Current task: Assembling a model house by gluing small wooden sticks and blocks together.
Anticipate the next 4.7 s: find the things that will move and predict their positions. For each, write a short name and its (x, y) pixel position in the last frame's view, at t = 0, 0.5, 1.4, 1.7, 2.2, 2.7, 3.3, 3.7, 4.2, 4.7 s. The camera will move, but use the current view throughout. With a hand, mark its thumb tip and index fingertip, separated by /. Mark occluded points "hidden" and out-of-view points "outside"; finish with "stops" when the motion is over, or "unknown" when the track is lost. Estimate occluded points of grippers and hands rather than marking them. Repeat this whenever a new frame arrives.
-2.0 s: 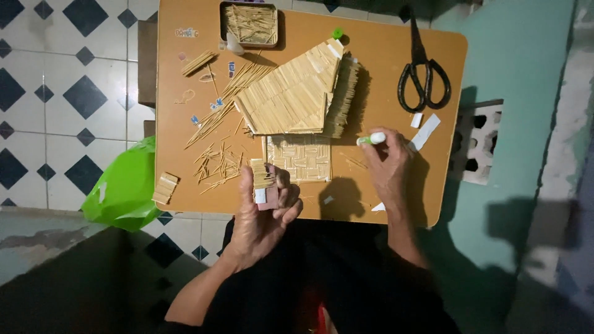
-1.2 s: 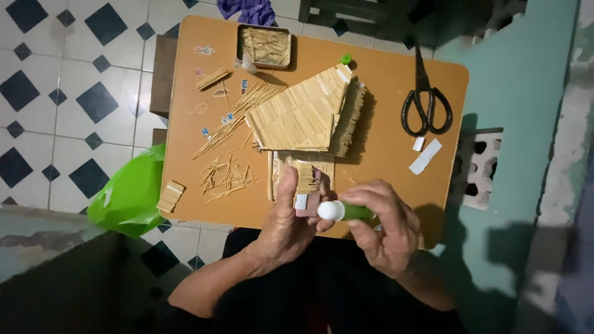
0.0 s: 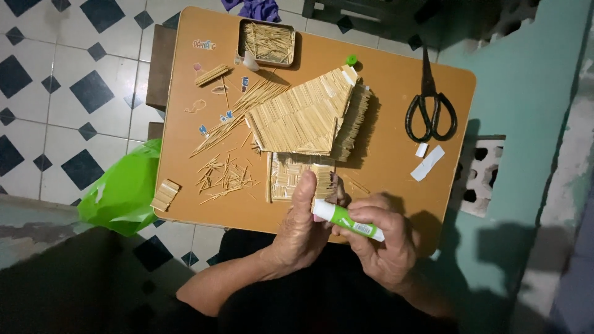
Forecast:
green and white glue stick: (348, 220) (345, 224) (341, 213) (339, 211) (338, 217) stops
small pink block with wooden sticks and white paper: (323, 191) (320, 196) (315, 196) stops
left hand: (306, 174)/(334, 201) (302, 177)/(331, 199) (295, 179)/(332, 188) (293, 179)/(326, 200) (293, 181)/(328, 194) (291, 180)/(326, 200) (287, 177)/(323, 200) stops
right hand: (342, 229)/(356, 211) (338, 225)/(352, 208) (348, 217)/(351, 205) (345, 220)/(350, 201) (336, 227)/(344, 205) (340, 219)/(335, 210) (347, 218)/(342, 206) (342, 217)/(347, 204) (340, 220)/(344, 201) (336, 220)/(338, 203)

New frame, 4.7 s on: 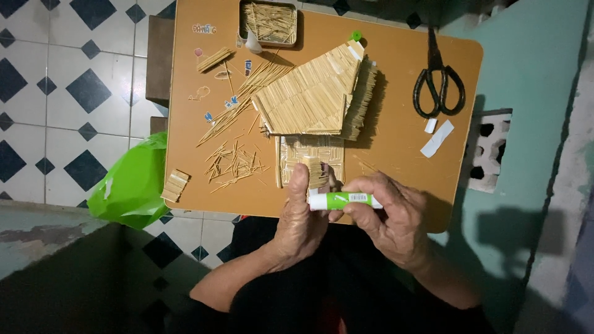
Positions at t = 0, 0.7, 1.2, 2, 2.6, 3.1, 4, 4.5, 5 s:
green and white glue stick: (345, 201) (346, 199) (348, 193) (345, 195) (343, 194) (344, 188) (342, 190) stops
right hand: (342, 204)/(344, 186) (336, 204)/(339, 188) (350, 194)/(350, 181) (343, 197)/(346, 182) (337, 199)/(338, 184) (345, 191)/(346, 177) (340, 192)/(342, 180) stops

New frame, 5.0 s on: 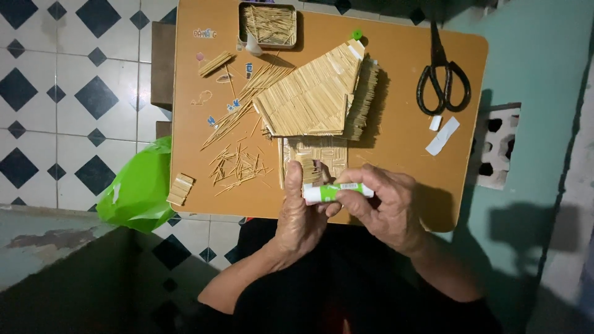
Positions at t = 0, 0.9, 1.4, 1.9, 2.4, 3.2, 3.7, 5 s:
green and white glue stick: (338, 192) (340, 190) (339, 195) (333, 198) (327, 205) (315, 206) (314, 204) (410, 130)
small pink block with wooden sticks and white paper: (312, 180) (311, 179) (310, 179) (310, 179) (308, 178) (303, 178) (301, 179) (220, 195)
left hand: (283, 156)/(321, 177) (282, 161)/(321, 179) (282, 161)/(321, 177) (282, 162)/(321, 177) (283, 160)/(316, 177) (279, 160)/(310, 178) (277, 162)/(309, 182) (194, 192)/(217, 180)
right hand: (337, 193)/(339, 183) (340, 189)/(342, 178) (336, 201)/(339, 184) (339, 203)/(332, 203) (324, 216)/(318, 226) (315, 212)/(316, 226) (310, 210)/(314, 227) (404, 134)/(410, 124)

